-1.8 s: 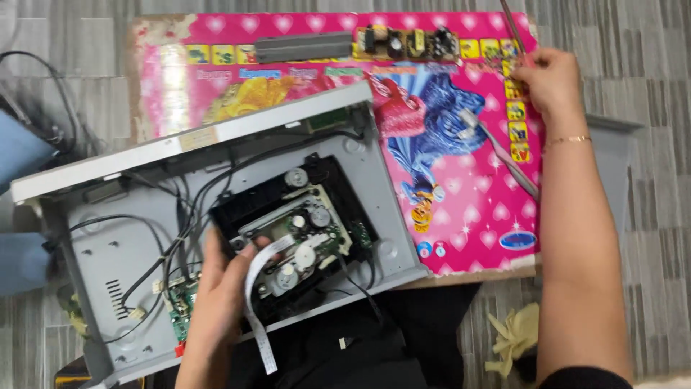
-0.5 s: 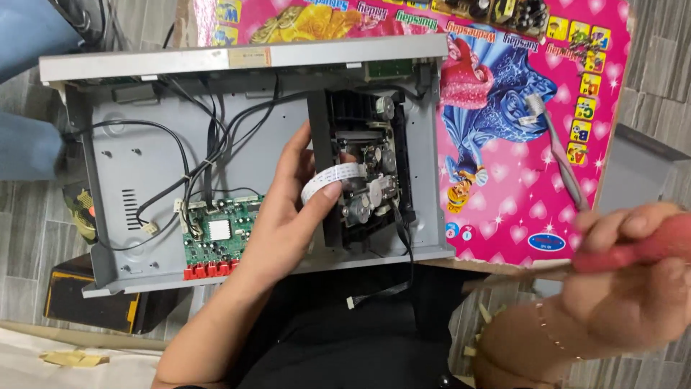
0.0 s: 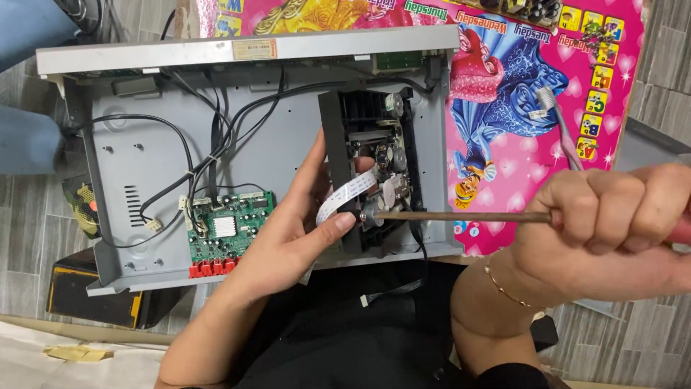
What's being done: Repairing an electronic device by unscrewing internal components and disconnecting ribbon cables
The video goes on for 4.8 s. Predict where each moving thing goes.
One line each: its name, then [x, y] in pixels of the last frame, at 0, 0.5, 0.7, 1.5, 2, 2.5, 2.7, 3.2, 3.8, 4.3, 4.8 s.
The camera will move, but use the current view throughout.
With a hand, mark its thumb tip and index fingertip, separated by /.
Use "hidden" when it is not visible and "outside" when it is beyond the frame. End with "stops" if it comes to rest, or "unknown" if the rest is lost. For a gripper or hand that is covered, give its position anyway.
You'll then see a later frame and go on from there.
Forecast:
screwdriver with pink-red handle: [545, 218] [531, 226] [531, 226] [457, 202] [430, 195] [366, 209] [360, 221] [314, 265] [323, 235] hidden hidden
black optical disc drive mechanism with white ribbon cable: [370, 171] [365, 172] [364, 174] [384, 170] [379, 170] [381, 173] [363, 189] stops
left hand: [348, 225]/[334, 131] [349, 227]/[336, 135] [349, 226]/[336, 135] [331, 212]/[321, 149] [321, 197]/[312, 159] [315, 186]/[308, 148] [324, 227]/[331, 139] [319, 257]/[318, 235] [346, 238]/[331, 218] [338, 256]/[342, 212] [348, 250]/[343, 221]
right hand: outside/[671, 240] outside/[654, 258] outside/[654, 257] [498, 179]/[499, 164] [458, 193]/[487, 181] [388, 223]/[368, 183] [349, 249]/[343, 212] [319, 295]/[294, 288] [312, 252]/[325, 246] [355, 282]/[320, 261] [321, 329]/[293, 300]

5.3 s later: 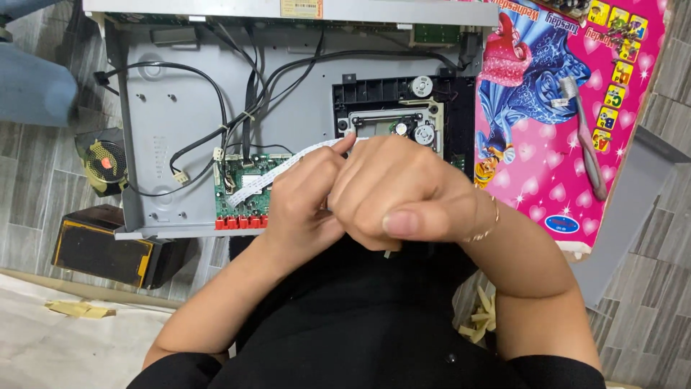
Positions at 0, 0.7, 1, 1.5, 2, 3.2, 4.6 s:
screwdriver with pink-red handle: hidden [333, 194] [354, 180] hidden hidden hidden hidden
left hand: [366, 187]/[349, 186] [342, 187]/[337, 187] [353, 205]/[357, 152] [372, 196]/[348, 186] [346, 210]/[353, 188] [333, 217]/[340, 197] [343, 216]/[344, 192]
right hand: [386, 230]/[422, 238] [299, 217]/[325, 164] [357, 213]/[335, 187] [326, 227]/[358, 199] [372, 272]/[333, 241] [364, 276]/[329, 247] [325, 274]/[313, 215]

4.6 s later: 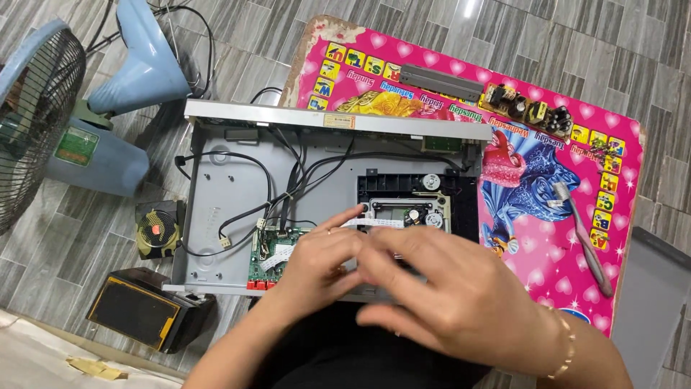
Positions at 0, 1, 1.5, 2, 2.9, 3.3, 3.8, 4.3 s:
screwdriver with pink-red handle: hidden hidden hidden [386, 273] [369, 267] [369, 273] [376, 272] [377, 273]
left hand: [375, 272]/[377, 251] [359, 272]/[376, 250] [376, 274]/[376, 245] [385, 270]/[379, 253] [382, 258]/[365, 257] [379, 282]/[385, 248] [374, 265]/[375, 251] [365, 264]/[375, 241]
right hand: [365, 307]/[362, 257] [395, 293]/[356, 257] [382, 285]/[371, 257] [376, 285]/[385, 252] [372, 292]/[381, 246] [373, 289]/[365, 251] [366, 291]/[376, 255] [390, 293]/[359, 255]

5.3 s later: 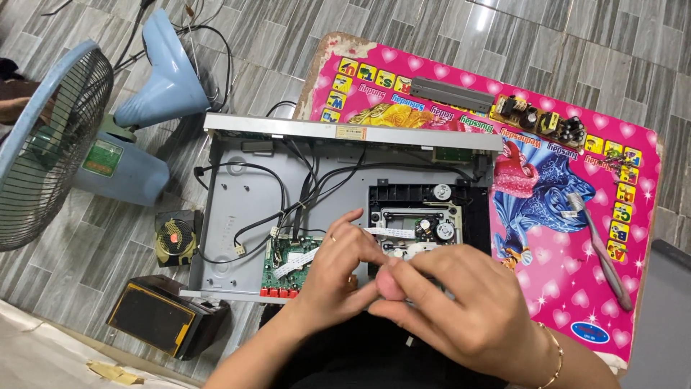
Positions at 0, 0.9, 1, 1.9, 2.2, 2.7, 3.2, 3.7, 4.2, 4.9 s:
screwdriver with pink-red handle: [390, 282] hidden hidden hidden [376, 257] [331, 244] [385, 247] [385, 254] [389, 245] [380, 239]
left hand: [390, 274]/[384, 264] [382, 278]/[397, 254] [385, 271]/[388, 253] [394, 274]/[397, 246] [382, 266]/[385, 247] [373, 261]/[358, 239] [375, 263]/[367, 239] [368, 272]/[379, 244] [388, 271]/[382, 239] [374, 266]/[374, 237]
right hand: [379, 298]/[392, 266] [408, 295]/[379, 260] [389, 307]/[380, 257] [397, 278]/[387, 254] [406, 283]/[388, 245] [379, 269]/[386, 247] [401, 263]/[388, 233] [398, 252]/[398, 236] [398, 248]/[394, 233] [391, 253]/[385, 240]

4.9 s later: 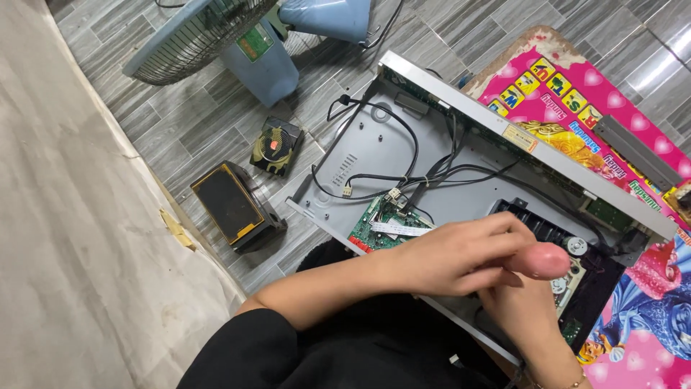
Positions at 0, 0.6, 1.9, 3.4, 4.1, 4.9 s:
screwdriver with pink-red handle: [534, 260] [518, 285] [528, 283] [527, 294] [528, 304] [525, 296]
left hand: [510, 279]/[528, 256] [502, 289]/[507, 266] [494, 284]/[518, 265] [502, 297]/[528, 279] [502, 293]/[514, 279] [496, 293]/[514, 280]
right hand: [481, 276]/[482, 262] [475, 280]/[477, 246] [476, 279]/[483, 253] [478, 280]/[481, 259] [474, 278]/[487, 261] [478, 285]/[474, 259]

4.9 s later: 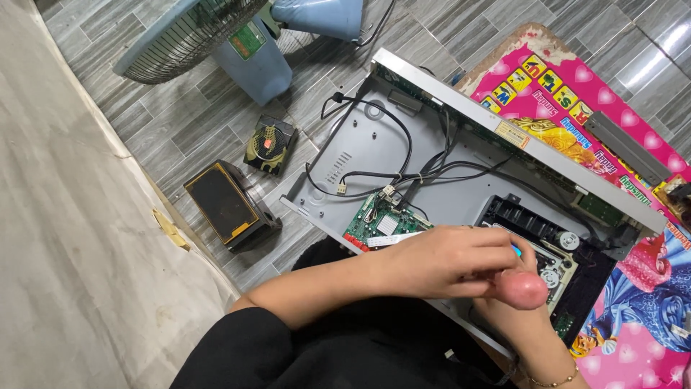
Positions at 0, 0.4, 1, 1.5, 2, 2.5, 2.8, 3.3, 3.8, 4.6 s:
screwdriver with pink-red handle: [518, 289] [525, 286] [520, 290] [501, 278] [442, 224] [431, 179] [419, 166] [432, 164] outside outside
left hand: [490, 286]/[507, 272] [490, 286]/[513, 270] [485, 289]/[507, 275] [479, 281]/[494, 264] [465, 258]/[476, 238] [442, 181]/[432, 168] [422, 159]/[416, 153] [441, 150]/[440, 153] outside/[559, 350] [472, 206]/[467, 201]
right hand: [473, 279]/[469, 254] [472, 275]/[473, 257] [471, 278]/[472, 259] [460, 289]/[466, 260] [473, 265]/[483, 261] [681, 329]/outside outside outside outside outside

